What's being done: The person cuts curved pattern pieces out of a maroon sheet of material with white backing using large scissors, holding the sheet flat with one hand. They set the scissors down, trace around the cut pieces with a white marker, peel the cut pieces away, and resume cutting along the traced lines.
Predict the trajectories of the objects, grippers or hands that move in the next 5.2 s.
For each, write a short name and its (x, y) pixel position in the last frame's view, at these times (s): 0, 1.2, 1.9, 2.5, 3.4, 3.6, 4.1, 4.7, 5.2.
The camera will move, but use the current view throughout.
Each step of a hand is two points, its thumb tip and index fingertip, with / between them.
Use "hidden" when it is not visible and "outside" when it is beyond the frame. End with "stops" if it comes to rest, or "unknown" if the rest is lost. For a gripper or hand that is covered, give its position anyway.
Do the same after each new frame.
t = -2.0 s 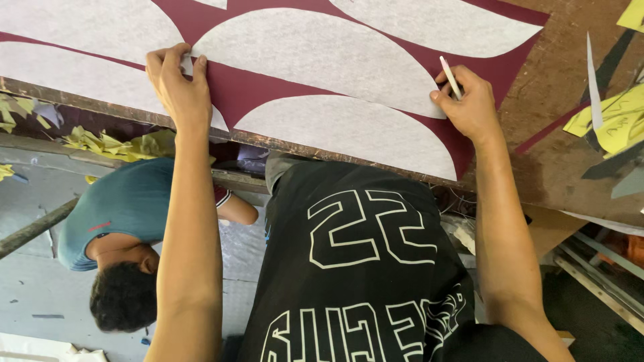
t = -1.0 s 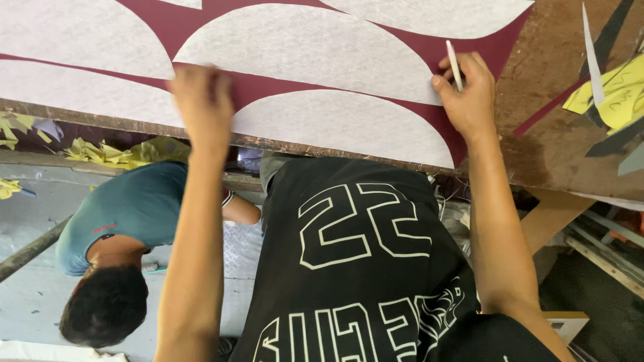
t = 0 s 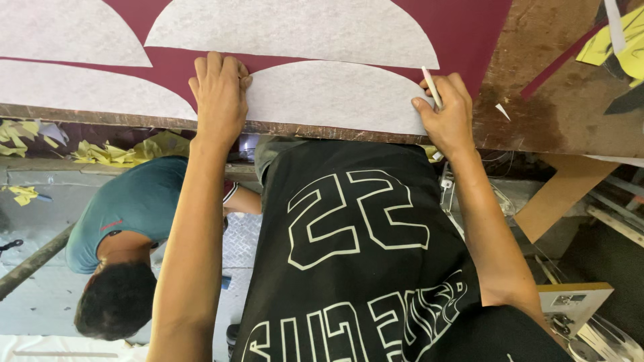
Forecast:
white marker: (432, 87) (463, 126) (471, 113) (450, 47) hidden hidden hidden (161, 92) (177, 78)
long narrow curved white pattern piece: (65, 87) (65, 87) (65, 87) (65, 87) (65, 87) (65, 87) (65, 87) (54, 97) (53, 94)
shorter half-oval white pattern piece: (332, 97) (346, 99) (351, 99) (340, 98) stops
left hand: (246, 78)/(243, 74) (277, 92)/(274, 74) (260, 86)/(258, 70) (219, 54)/(201, 30) (236, 133)/(235, 124) (217, 156)/(213, 147) (123, 114)/(89, 103) (106, 106)/(53, 88) (94, 104)/(45, 88)
right hand: (414, 101)/(424, 86) (447, 132)/(455, 123) (454, 114)/(462, 106) (432, 62)/(442, 51) outside/(634, 15) unknown

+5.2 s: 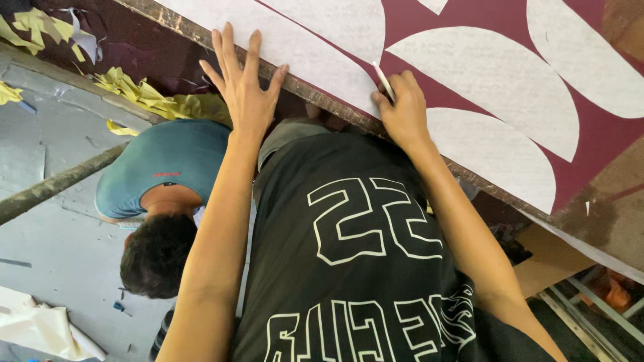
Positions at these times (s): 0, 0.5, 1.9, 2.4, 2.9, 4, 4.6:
white marker: (383, 81) (385, 81) (392, 90) (392, 87) (391, 90) (400, 89) (559, 71)
long narrow curved white pattern piece: (282, 47) (277, 44) (270, 39) (268, 38) (270, 37) (271, 39) (362, 75)
left hand: (284, 67)/(257, 34) (267, 54)/(230, 21) (350, 112)/(366, 79) (349, 108)/(366, 81) (351, 106)/(366, 79) (315, 85)/(310, 55) (348, 100)/(316, 53)
right hand: (374, 95)/(385, 92) (373, 96)/(385, 93) (380, 110)/(395, 90) (379, 108)/(396, 87) (376, 112)/(391, 89) (388, 107)/(399, 89) (552, 88)/(562, 77)

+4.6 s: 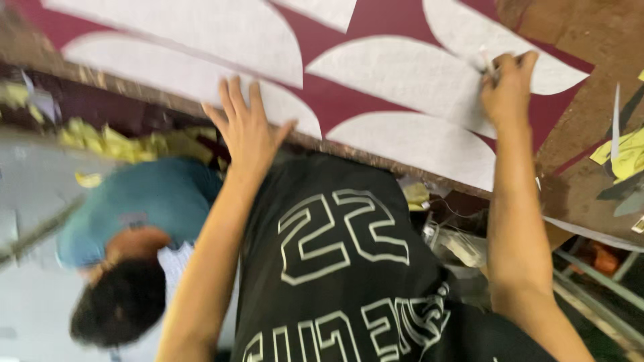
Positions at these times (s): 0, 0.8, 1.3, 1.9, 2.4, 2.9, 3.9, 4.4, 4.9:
large black scissors: hidden hidden hidden (411, 147) (386, 138) (379, 137) (380, 136) (381, 135) (426, 89)
left hand: (294, 123)/(253, 83) (306, 116)/(256, 69) unknown

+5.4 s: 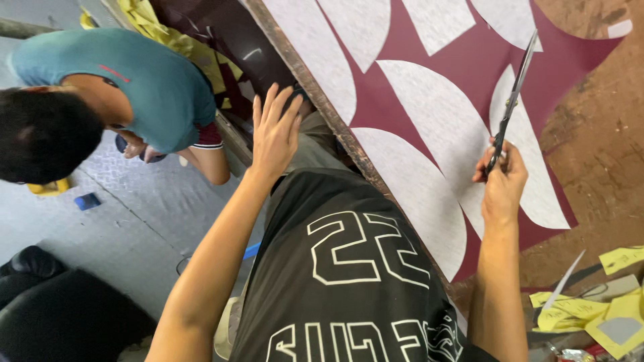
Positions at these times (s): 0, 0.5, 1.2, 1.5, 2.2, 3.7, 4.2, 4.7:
large black scissors: (509, 109) (388, 210) (392, 252) (377, 234) (376, 231) (403, 204) (407, 187) (406, 166)
left hand: (297, 118)/(299, 97) (351, 127)/(364, 115) (412, 152)/(442, 158) (390, 157)/(418, 162) (380, 157)/(410, 164) (376, 145)/(401, 122) (372, 139)/(378, 77) (366, 137)/(365, 74)
right hand: (492, 147)/(489, 141) (390, 250)/(385, 235) (387, 293)/(375, 271) (365, 274)/(360, 254) (361, 271)/(360, 252) (402, 247)/(399, 232) (410, 230)/(406, 216) (414, 213)/(408, 201)

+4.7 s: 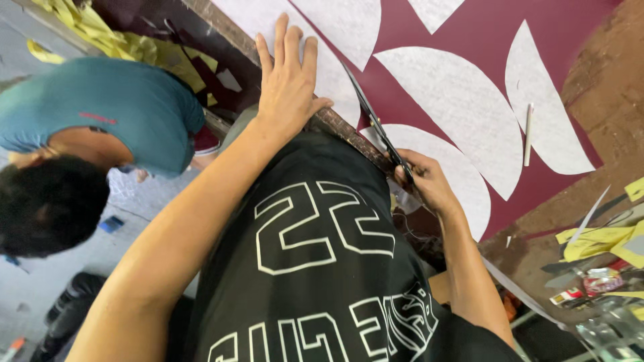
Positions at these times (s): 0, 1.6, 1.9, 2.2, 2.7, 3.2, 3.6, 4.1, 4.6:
large black scissors: (376, 124) (366, 100) (356, 90) (351, 86) (341, 78) (327, 63) (319, 53) (307, 36) (292, 21)
right hand: (393, 169)/(386, 157) (392, 141)/(382, 131) (383, 132)/(373, 123) (380, 128)/(368, 119) (369, 117)/(359, 108) (360, 102)/(350, 96) (350, 93)/(343, 90) (340, 80)/(333, 75) (325, 64)/(318, 60)

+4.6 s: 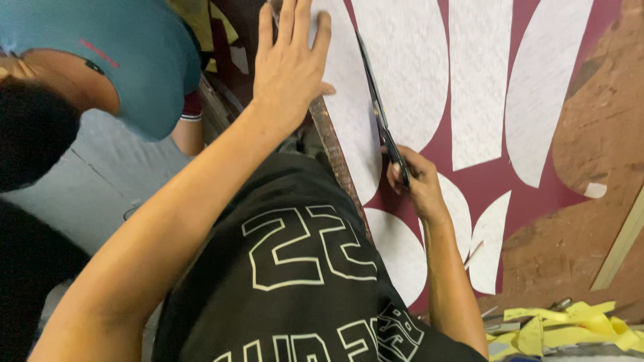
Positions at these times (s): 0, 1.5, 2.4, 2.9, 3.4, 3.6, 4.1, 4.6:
large black scissors: (381, 116) (394, 70) (396, 46) (399, 24) (397, 4) outside outside (465, 89)
left hand: (329, 89)/(319, 15) (339, 98)/outside (345, 99)/outside (346, 100)/outside (346, 101)/(318, 1) (348, 102)/(320, 2) (347, 101)/outside (336, 96)/(302, 0)
right hand: (392, 164)/(383, 151) (416, 120)/(406, 108) (428, 92)/(415, 85) (436, 70)/(425, 60) (444, 42)/(429, 31) (450, 35)/(432, 21) (452, 11)/outside (463, 150)/(446, 132)

